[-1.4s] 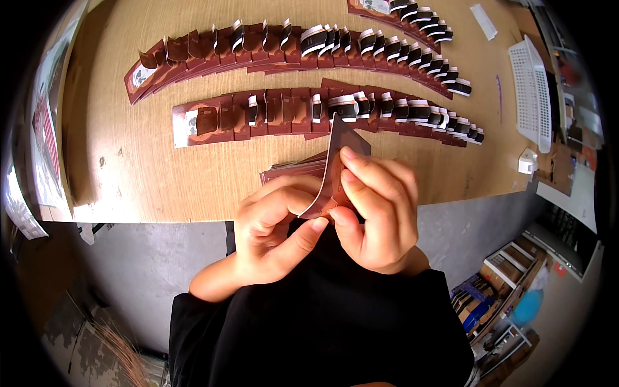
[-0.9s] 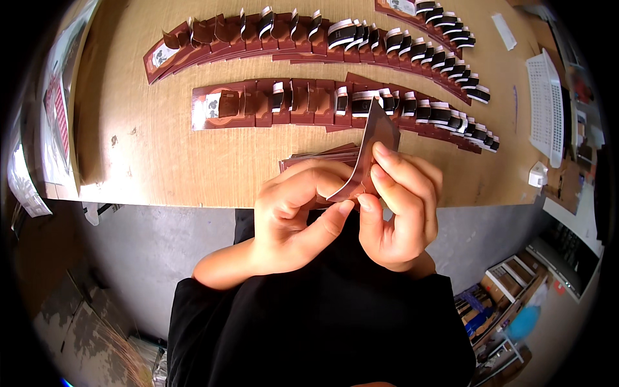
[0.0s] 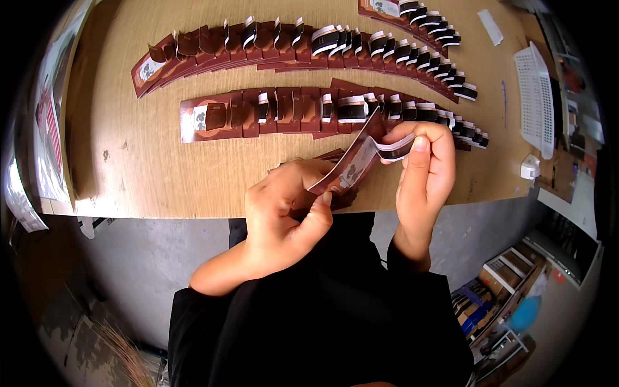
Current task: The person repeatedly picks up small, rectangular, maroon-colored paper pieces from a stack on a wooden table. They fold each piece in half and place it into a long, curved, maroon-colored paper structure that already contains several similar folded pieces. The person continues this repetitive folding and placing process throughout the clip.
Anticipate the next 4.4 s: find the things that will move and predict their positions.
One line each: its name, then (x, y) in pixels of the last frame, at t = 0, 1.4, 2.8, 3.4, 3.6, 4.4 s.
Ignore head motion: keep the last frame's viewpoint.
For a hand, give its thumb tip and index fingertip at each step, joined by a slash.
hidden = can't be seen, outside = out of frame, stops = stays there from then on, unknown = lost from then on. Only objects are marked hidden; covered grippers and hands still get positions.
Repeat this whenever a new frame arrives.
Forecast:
maroon card with peel-up flap: (352, 163) (126, 87) (165, 63) (196, 50) (212, 45) (220, 45)
long row of overlapping maroon cards: (324, 47) (324, 47) (331, 52) (353, 55) (362, 56) (375, 56)
left hand: (326, 191)/(327, 186) (95, 108)/(92, 93) (170, 83)/(158, 11) (200, 71)/outside (214, 69)/outside (230, 72)/outside
right hand: (417, 137)/(405, 139) (322, 191)/(312, 168) (459, 106)/(462, 65) (457, 96)/(461, 64) (463, 97)/(467, 65) (390, 82)/(361, 19)

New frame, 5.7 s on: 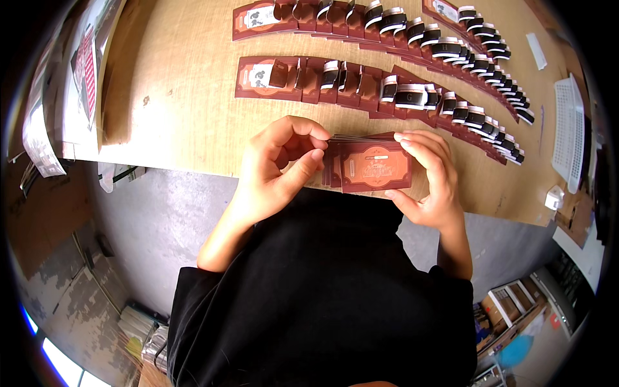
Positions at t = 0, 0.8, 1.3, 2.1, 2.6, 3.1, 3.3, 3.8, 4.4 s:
maroon card with peel-up flap: (375, 166) (413, 162) (436, 165) (414, 172) (408, 169) (404, 167) (402, 167) (366, 161) (377, 147)
left hand: (321, 154)/(323, 136) (392, 197)/(392, 188) (413, 215)/(412, 202) (393, 189)/(390, 186) (385, 177)/(377, 177) (381, 173)/(369, 174) (378, 177)/(364, 177) (340, 169)/(321, 175) (342, 166)/(342, 147)
right hand: (389, 188)/(406, 144) (404, 176)/(430, 146) (418, 194)/(439, 154) (461, 163)/(452, 165) (457, 166)/(459, 166) (456, 166)/(454, 177) (455, 167)/(454, 175) (425, 162)/(436, 137) (449, 163)/(445, 150)

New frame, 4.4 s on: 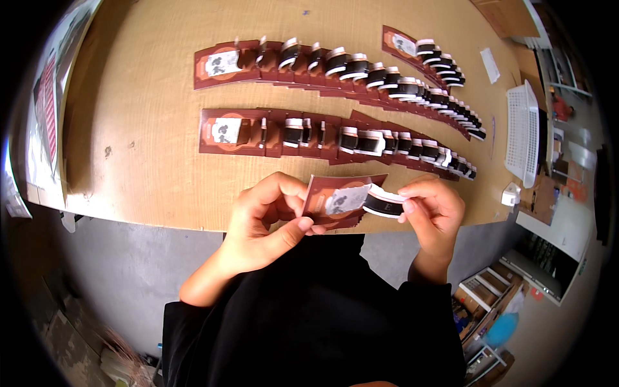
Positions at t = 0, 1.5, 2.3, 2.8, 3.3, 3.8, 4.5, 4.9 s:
maroon card with peel-up flap: (342, 199) (397, 226) (450, 43) (434, 38) stops
maroon card with peel-up flap: (332, 208) (332, 208) (332, 208) (332, 208) (332, 208) (334, 211) (362, 220) (383, 205)
left hand: (313, 219)/(311, 203) (189, 186)/(195, 177) (181, 175)/(187, 167) (182, 181)/(188, 172) (314, 237)/(316, 177) (308, 237)/(319, 182) (350, 263)/(339, 194) (344, 212)/(350, 208)
right hand: (407, 202)/(404, 192) (442, 227)/(442, 220) (477, 52)/(475, 50) (468, 45)/(469, 43) (479, 175)/(486, 170) (418, 210)/(426, 204) (381, 213)/(387, 195) (414, 192)/(425, 180)

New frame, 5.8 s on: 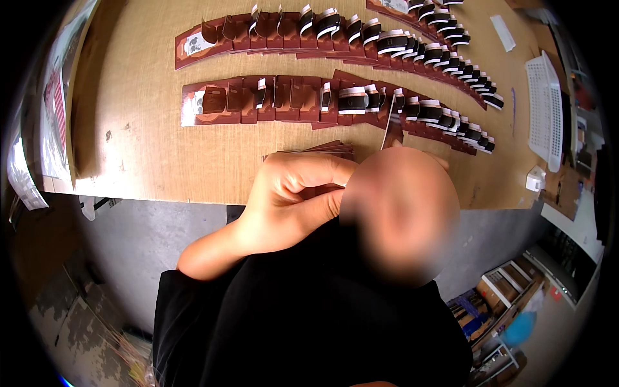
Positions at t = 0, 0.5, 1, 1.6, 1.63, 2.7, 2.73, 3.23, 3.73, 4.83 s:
maroon card with peel-up flap: (390, 135) (385, 150) (368, 151) outside outside outside stops
maroon card with peel-up flap: hidden hidden hidden (304, 177) (304, 177) (304, 177) (304, 177) (307, 177) (317, 183) (332, 154)
left hand: (357, 201)/(367, 186) (352, 178)/(347, 173) (339, 169)/(333, 166) (272, 43)/(271, 5) (247, 35)/(252, 1) (242, 184)/(232, 138) (259, 197)/(246, 144) (285, 211)/(282, 145) (279, 186)/(279, 164) (316, 211)/(313, 204)
right hand: (367, 184)/(388, 154) (415, 162)/(417, 161) (423, 152)/(427, 146) outside outside (491, 47)/(489, 22) (480, 72)/(480, 40) (338, 201)/(336, 149) (346, 205)/(359, 150) (328, 186)/(338, 161)

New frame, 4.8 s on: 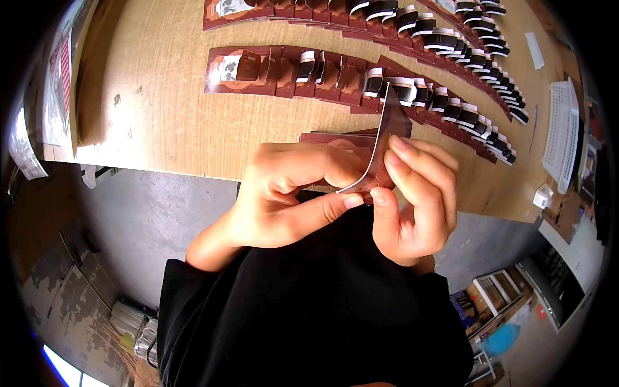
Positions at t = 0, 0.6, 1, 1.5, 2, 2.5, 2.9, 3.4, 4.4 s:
maroon card with peel-up flap: (384, 145) (388, 152) (360, 159) (385, 149) outside outside stops
maroon card with peel-up flap: hidden hidden hidden hidden (343, 162) (343, 162) (343, 162) (343, 162) (366, 176)
left hand: (357, 204)/(357, 196) (348, 182)/(351, 177) (316, 188)/(314, 185) (325, 177)/(332, 145) (261, 174)/(274, 137) (272, 181)/(290, 143) (295, 189)/(298, 138) (310, 196)/(315, 129) (345, 211)/(343, 133)
right hand: (374, 178)/(391, 154) (451, 143)/(443, 140) (433, 143)/(437, 140) (452, 155)/(456, 137) outside outside unknown

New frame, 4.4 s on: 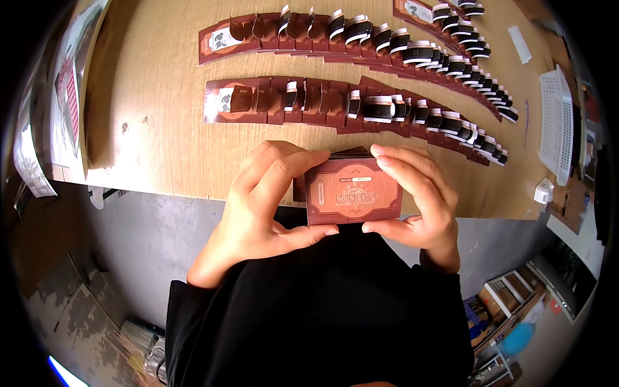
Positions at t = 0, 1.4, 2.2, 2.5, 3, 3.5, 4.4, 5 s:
maroon card with peel-up flap: (354, 191) (370, 152) (363, 163) (355, 167) (367, 156) outside outside outside
left hand: (334, 225)/(324, 155) (350, 188)/(363, 169) (335, 187)/(339, 179) (325, 182)/(334, 155) (332, 167)/(331, 106) (282, 148)/(289, 117) (289, 161)/(298, 139) (297, 204)/(298, 169)
right hand: (364, 222)/(381, 158) (363, 173)/(378, 146) (426, 151)/(413, 152) (418, 161)/(428, 137) (433, 152)/(430, 135) outside outside (483, 77)/(487, 58)

